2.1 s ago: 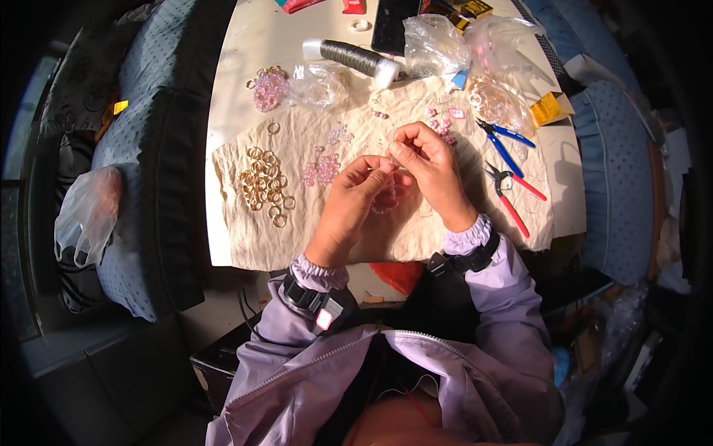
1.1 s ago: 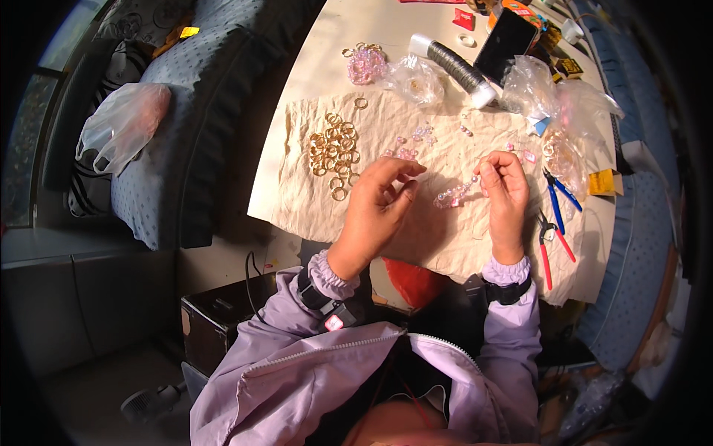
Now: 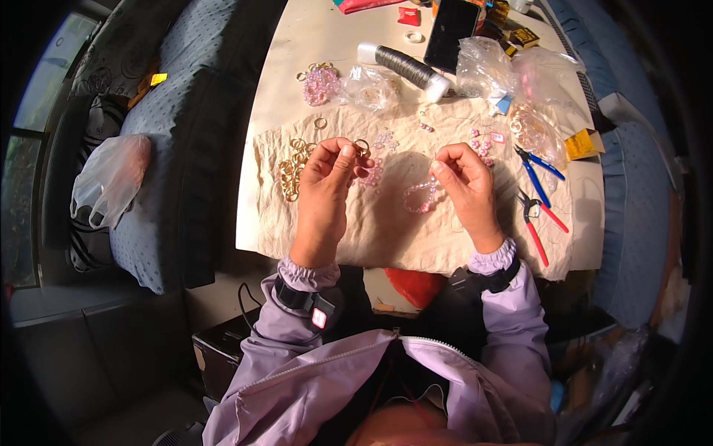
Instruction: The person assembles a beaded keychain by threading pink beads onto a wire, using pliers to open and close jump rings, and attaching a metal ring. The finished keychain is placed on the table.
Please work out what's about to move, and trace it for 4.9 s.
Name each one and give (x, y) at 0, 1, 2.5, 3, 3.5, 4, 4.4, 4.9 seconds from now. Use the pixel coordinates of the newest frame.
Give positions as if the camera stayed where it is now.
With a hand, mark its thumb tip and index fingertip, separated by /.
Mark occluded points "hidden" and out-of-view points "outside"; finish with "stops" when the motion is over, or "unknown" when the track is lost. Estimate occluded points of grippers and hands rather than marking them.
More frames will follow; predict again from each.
gold metal key ring: (361, 148) (417, 157) (424, 154) (420, 165) (424, 155) stops
left hand: (346, 148)/(352, 147) (406, 156)/(410, 155) (420, 156)/(425, 157) (423, 162)/(425, 168) (416, 148)/(419, 153) stops

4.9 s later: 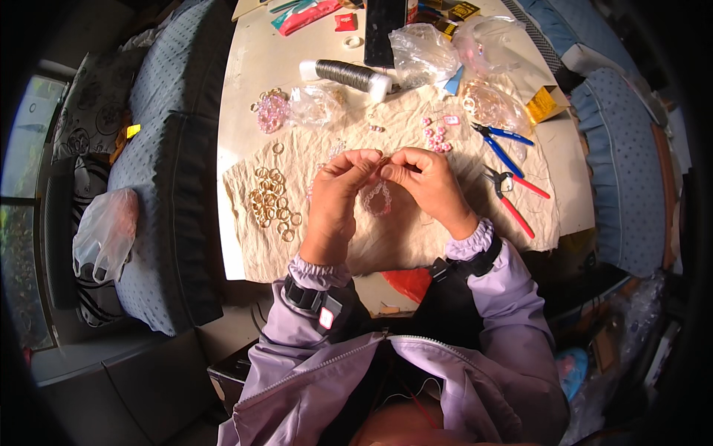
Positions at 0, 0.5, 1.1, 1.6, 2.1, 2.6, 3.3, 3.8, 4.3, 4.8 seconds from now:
gold metal key ring: (375, 158) (372, 154) (372, 154) (383, 166) hidden hidden hidden hidden hidden (391, 173)
left hand: (370, 154)/(375, 153) (366, 153)/(368, 152) (365, 153)/(369, 152) (379, 158)/(384, 162) (381, 162)/(385, 167) (380, 165)/(382, 169) (378, 164)/(381, 168) (382, 164)/(391, 166) (375, 157)/(391, 166) (379, 170)/(385, 166)
right hand: (383, 169)/(386, 174) (385, 167)/(387, 167) (385, 166)/(387, 169) (392, 155)/(392, 152) (393, 160)/(391, 158) (394, 160)/(394, 159) (391, 158)/(392, 159) (396, 151)/(390, 151) (396, 153)/(389, 158) (398, 151)/(393, 152)

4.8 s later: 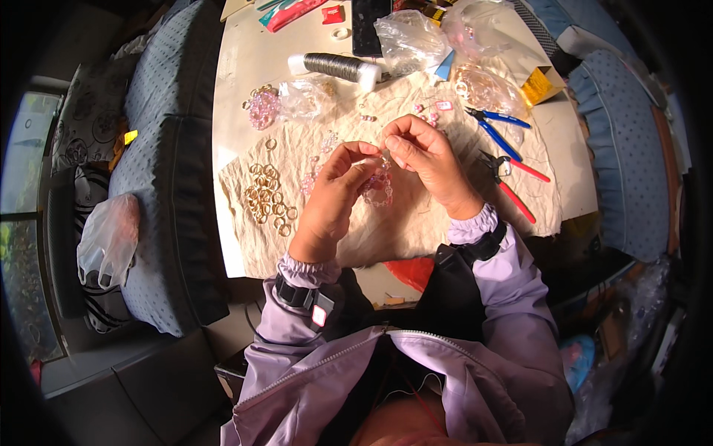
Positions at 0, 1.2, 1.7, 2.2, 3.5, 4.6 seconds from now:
left hand: (372, 159)/(378, 155) (374, 169)/(383, 170) (358, 150)/(361, 144) (370, 149)/(368, 150) (368, 146)/(375, 144) (370, 146)/(376, 140)

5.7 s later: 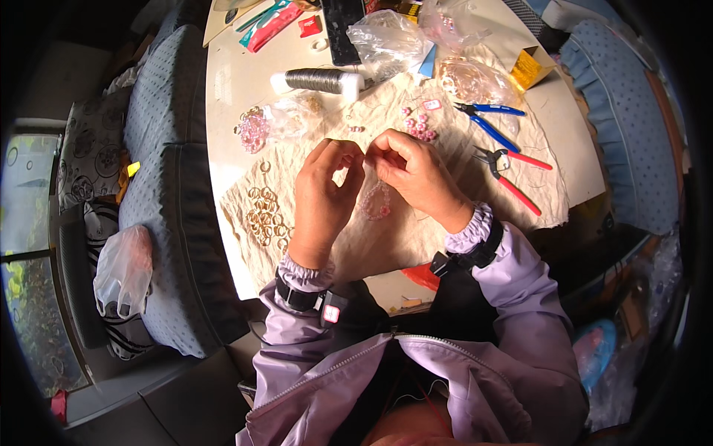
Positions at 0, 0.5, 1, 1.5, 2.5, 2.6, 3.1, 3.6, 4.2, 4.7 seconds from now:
pink beaded loop on wire: (377, 202) (373, 201) (373, 200) (379, 196) (360, 200) (362, 200) (367, 197) (358, 205) (346, 192) (358, 213)
left hand: (358, 163)/(356, 155) (352, 160)/(351, 153) (360, 153)/(359, 152) (376, 174)/(386, 174) (365, 170)/(373, 163) (364, 169)/(372, 163) (364, 169)/(372, 171) (358, 172)/(366, 178) (361, 181)/(360, 183) (354, 180)/(365, 182)
right hand: (376, 160)/(373, 157) (372, 156)/(368, 153) (374, 154)/(372, 153) (382, 147)/(379, 146) (375, 157)/(376, 154) (376, 156)/(377, 155) (378, 154)/(377, 152) (379, 165)/(379, 160) (375, 181)/(372, 172) (371, 171)/(375, 168)

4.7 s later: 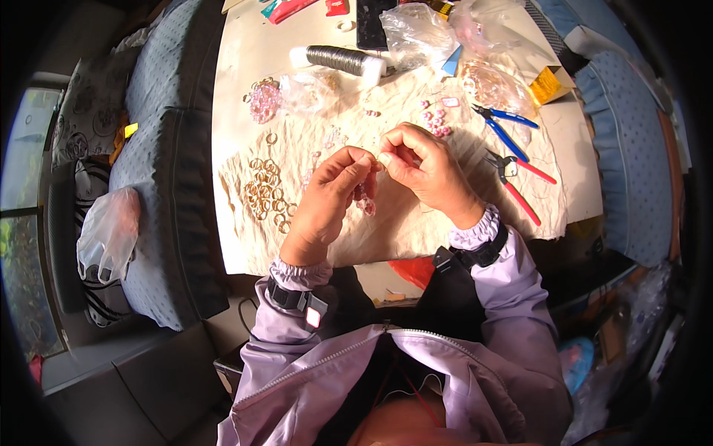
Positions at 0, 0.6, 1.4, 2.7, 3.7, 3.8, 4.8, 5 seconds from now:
right hand: (384, 157)/(388, 154) (383, 168)/(387, 163) (383, 168)/(385, 164) (381, 168)/(381, 158) (385, 162)/(383, 153) (384, 163)/(383, 153) (386, 170)/(384, 163) (384, 172)/(382, 164)

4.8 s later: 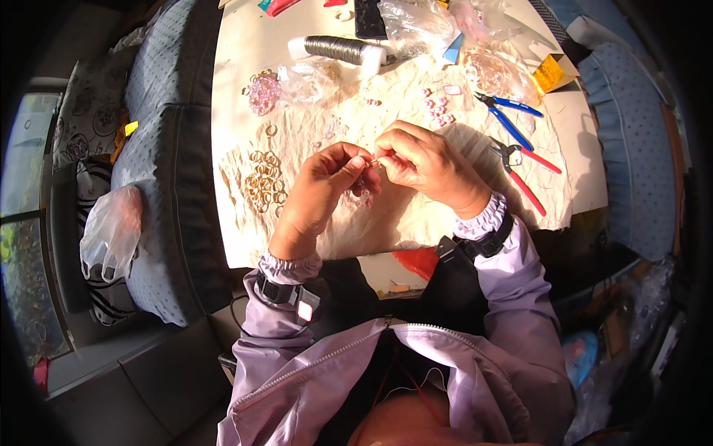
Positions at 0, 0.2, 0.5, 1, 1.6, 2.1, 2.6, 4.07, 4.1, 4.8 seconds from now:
pink beaded loop on wire: (359, 194) (360, 189) (353, 183) (356, 170) (361, 167) (365, 165) (362, 162) (383, 178) stops
left hand: (362, 159)/(371, 160) (361, 162)/(371, 160) (360, 165)/(369, 158) (365, 160)/(370, 152) (361, 156)/(361, 150) (371, 154)/(367, 147) (373, 158)/(368, 151) (365, 159)/(370, 148) (364, 159)/(370, 149) (358, 157)/(356, 158)

